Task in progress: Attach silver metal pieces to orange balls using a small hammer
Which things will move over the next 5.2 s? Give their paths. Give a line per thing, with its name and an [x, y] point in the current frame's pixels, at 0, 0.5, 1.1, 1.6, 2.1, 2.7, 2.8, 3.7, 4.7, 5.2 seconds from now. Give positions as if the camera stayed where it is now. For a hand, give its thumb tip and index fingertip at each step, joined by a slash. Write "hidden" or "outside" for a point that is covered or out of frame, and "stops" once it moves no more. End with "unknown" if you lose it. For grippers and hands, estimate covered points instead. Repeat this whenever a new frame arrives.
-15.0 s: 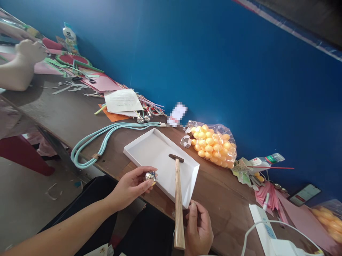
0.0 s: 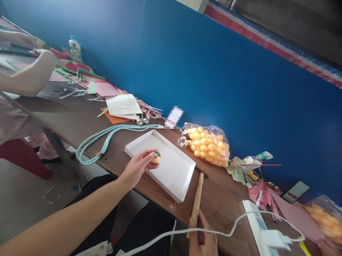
orange ball with silver metal pieces: [156, 157] [155, 161] [151, 168] [150, 171] [142, 171] [136, 172] [136, 171] [153, 164] [168, 150] [168, 150]
small hammer with wooden handle: [196, 203] [196, 201] [196, 196] [197, 186] [198, 194] stops
shallow white tray: [161, 164] [161, 164] [161, 164] [161, 164] [159, 163] [148, 153] [150, 158] [151, 153] stops
left hand: [155, 153]/[158, 151] [153, 156]/[157, 154] [151, 163]/[154, 160] [150, 167]/[153, 164] [142, 168]/[146, 163] [136, 168]/[140, 162] [136, 167]/[140, 162] [153, 160]/[156, 156] [169, 143]/[169, 146] [169, 143]/[168, 145]
right hand: [194, 220]/[200, 211] [197, 222]/[202, 214] [192, 238]/[195, 225] [190, 215]/[194, 200] [159, 184]/[160, 176] [150, 176]/[148, 170] [159, 176]/[158, 167] [188, 169]/[186, 168] [175, 147]/[177, 149] unknown

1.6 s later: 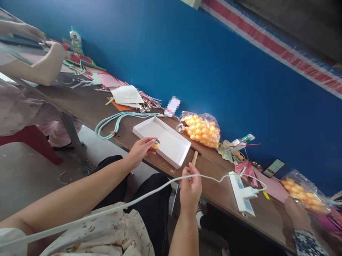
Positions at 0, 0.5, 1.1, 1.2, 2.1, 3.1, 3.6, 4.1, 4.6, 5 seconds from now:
orange ball with silver metal pieces: [156, 144] [150, 144] [146, 142] [146, 142] [158, 138] [169, 130] stops
shallow white tray: [162, 141] [162, 141] [153, 133] [155, 136] [156, 132] stops
left hand: [156, 139]/[158, 139] [150, 140]/[152, 139] [146, 138]/[148, 137] [146, 138]/[148, 137] [159, 133]/[160, 133] [170, 124]/[169, 128] [169, 124]/[169, 128] [168, 126]/[168, 129] [167, 126]/[169, 127] [168, 126]/[170, 125]
right hand: [186, 170]/[190, 164] [162, 156]/[163, 151] [155, 148]/[153, 146] [162, 148]/[162, 143] [185, 142]/[184, 143] [174, 128]/[177, 131] unknown

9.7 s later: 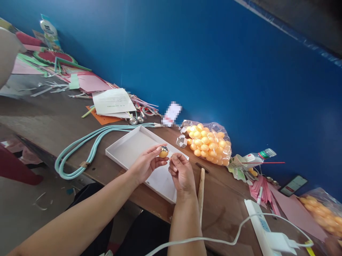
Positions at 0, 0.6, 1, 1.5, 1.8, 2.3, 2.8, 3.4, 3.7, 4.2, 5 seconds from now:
left hand: [162, 148]/[167, 144] [162, 149]/[166, 144] [164, 152]/[168, 147] [165, 153]/[168, 147] stops

